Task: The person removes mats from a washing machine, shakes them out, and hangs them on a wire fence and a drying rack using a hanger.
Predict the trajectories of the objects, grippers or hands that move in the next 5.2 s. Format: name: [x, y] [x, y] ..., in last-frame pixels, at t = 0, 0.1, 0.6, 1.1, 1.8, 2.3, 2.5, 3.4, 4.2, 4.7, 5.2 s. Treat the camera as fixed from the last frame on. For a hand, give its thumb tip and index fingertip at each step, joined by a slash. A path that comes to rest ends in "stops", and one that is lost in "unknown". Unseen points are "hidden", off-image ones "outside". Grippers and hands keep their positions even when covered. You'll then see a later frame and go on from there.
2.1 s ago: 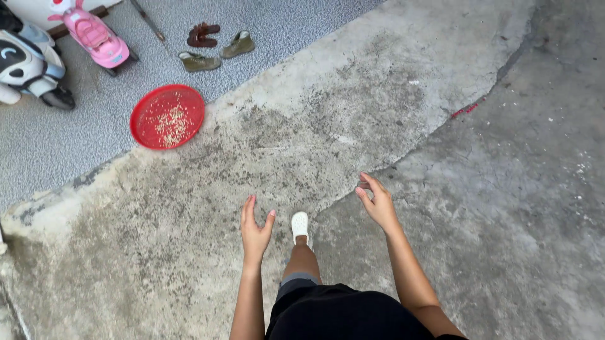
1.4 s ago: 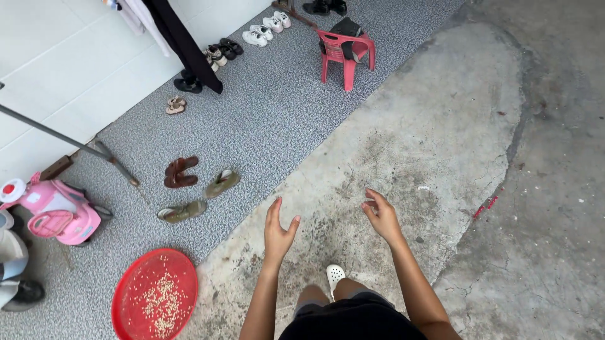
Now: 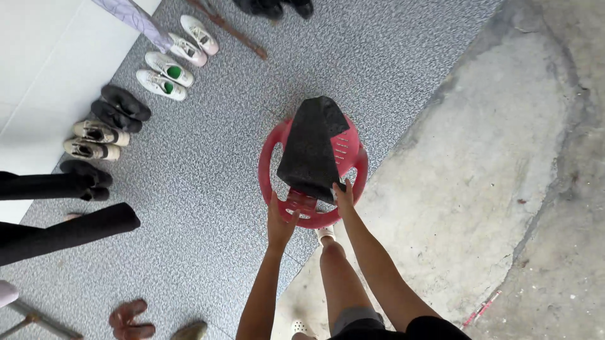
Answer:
cartoon dog mat with dark backing: [312, 149] [309, 145] [300, 194] outside outside outside outside outside outside outside outside
left hand: [297, 211]/[272, 192] [298, 208]/[272, 189] [286, 194]/[259, 176] [152, 296]/[156, 290] outside outside outside outside outside outside outside
right hand: [330, 174]/[344, 168] [328, 173]/[337, 169] [275, 191]/[274, 185] [218, 270]/[197, 256] outside outside/[161, 331] outside [192, 299]/[186, 303] outside outside outside

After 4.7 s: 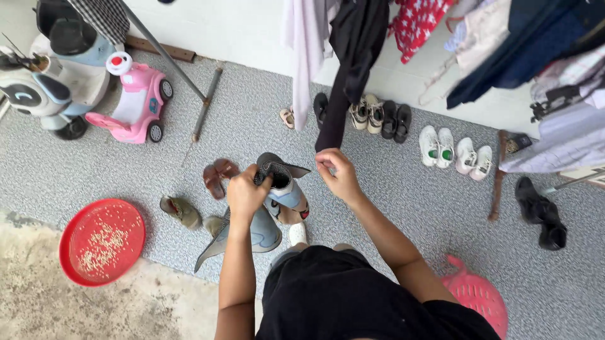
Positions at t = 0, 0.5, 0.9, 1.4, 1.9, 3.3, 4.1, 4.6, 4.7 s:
cartoon dog mat with dark backing: [269, 208] [228, 115] [219, 66] outside outside [230, 210] outside outside outside
blue clothes hanger: hidden outside outside outside outside [274, 150] outside outside outside
left hand: [269, 176]/[260, 176] [225, 87]/[214, 84] [211, 25]/[202, 30] outside outside [193, 192]/[190, 192] outside outside outside
right hand: [317, 164]/[318, 158] [300, 81]/[300, 72] [306, 24]/[308, 13] outside outside [295, 167]/[292, 162] outside outside outside

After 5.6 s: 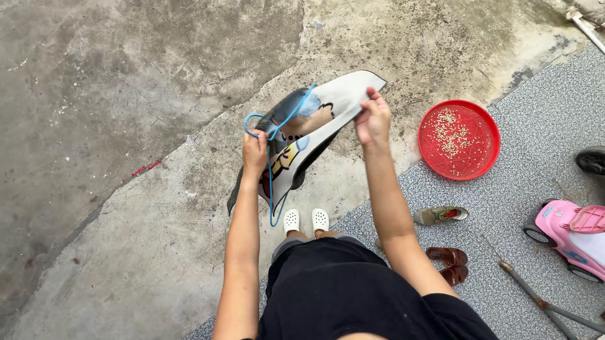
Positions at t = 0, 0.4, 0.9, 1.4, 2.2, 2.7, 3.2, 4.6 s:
cartoon dog mat with dark backing: [302, 132] [293, 150] [275, 157] [275, 176] [265, 167] [275, 177] [283, 168] [265, 154]
blue clothes hanger: [276, 146] [262, 145] [253, 152] [259, 152] [256, 141] [267, 140] [268, 140] [285, 133]
left hand: [264, 133]/[265, 137] [236, 120]/[243, 128] [236, 126]/[237, 131] [223, 129]/[224, 137] [215, 136]/[219, 142] [225, 144]/[223, 143] [236, 141]/[238, 145] [237, 137]/[244, 132]
right hand: [363, 101]/[369, 88] [383, 104]/[384, 100] [319, 154]/[317, 146] [359, 131]/[354, 128] [294, 167]/[294, 170] [328, 125]/[321, 122] [332, 132]/[342, 121] [315, 144]/[309, 143]

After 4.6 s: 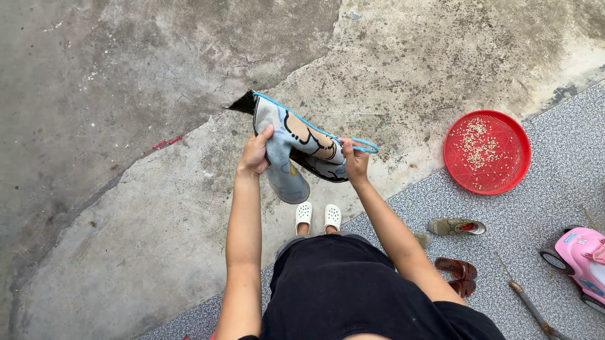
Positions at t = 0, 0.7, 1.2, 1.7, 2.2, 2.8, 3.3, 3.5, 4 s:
cartoon dog mat with dark backing: [295, 146] [292, 166] [322, 157] [323, 149] [310, 159] [315, 146] [309, 169] [309, 158] [299, 149]
blue clothes hanger: [317, 127] [311, 131] [331, 134] [319, 133] [313, 143] [302, 135] [295, 136] [294, 132] [297, 129]
left hand: [270, 127]/[277, 122] [266, 132]/[261, 137] [257, 145]/[253, 138] [309, 158]/[311, 149] [306, 151]/[305, 149] [301, 149]/[295, 151] [287, 144]/[281, 150] [288, 149]/[283, 150] [283, 145]/[276, 144]
right hand: [347, 142]/[340, 141] [343, 135]/[338, 140] [347, 128]/[347, 131] [314, 130]/[317, 128] [312, 147]/[317, 135] [362, 143]/[362, 142] [390, 126]/[390, 130] [376, 132]/[383, 124] [358, 133]/[369, 134]

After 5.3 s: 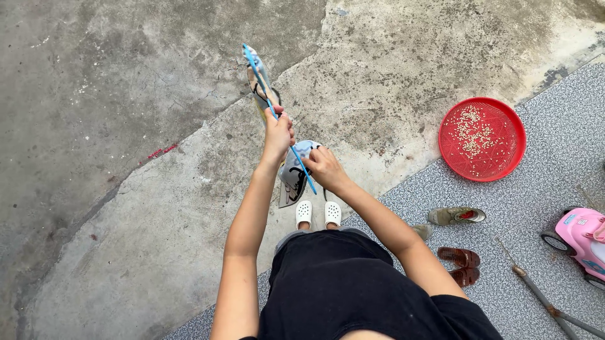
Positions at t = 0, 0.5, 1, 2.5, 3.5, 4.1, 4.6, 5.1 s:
cartoon dog mat with dark backing: [284, 142] [309, 129] [313, 136] [292, 157] [296, 140] [312, 154] [320, 131] [335, 115]
blue clothes hanger: [278, 118] [291, 110] [294, 108] [299, 121] [315, 130] [335, 130] [339, 116] [346, 76]
left hand: [284, 112]/[282, 111] [292, 120]/[295, 116] [297, 113]/[302, 110] [244, 119]/[211, 107] [267, 119]/[263, 114] [273, 128]/[272, 127] [255, 123]/[248, 119] [274, 109]/[271, 108]
right hand: [310, 166]/[299, 157] [315, 159]/[304, 142] [312, 166]/[310, 161] [335, 153]/[330, 150] [329, 139]/[332, 140] [340, 133]/[343, 135] [340, 113]/[349, 119] [333, 66]/[341, 71]

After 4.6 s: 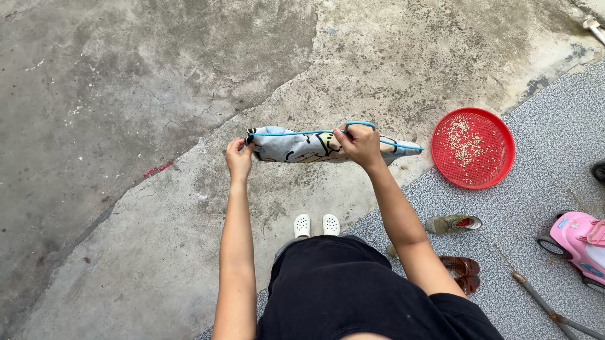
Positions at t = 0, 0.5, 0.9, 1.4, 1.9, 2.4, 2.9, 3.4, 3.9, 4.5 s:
cartoon dog mat with dark backing: [317, 147] [331, 132] [340, 71] outside outside outside outside outside outside outside
blue clothes hanger: [336, 133] [340, 95] [349, 32] outside outside outside outside outside outside outside
left hand: [253, 141]/[246, 138] [271, 128]/[268, 127] [288, 80]/[288, 70] outside outside outside outside outside outside outside
right hand: [336, 130]/[345, 136] [327, 86]/[335, 91] [342, 16]/[346, 21] outside outside outside outside outside outside outside

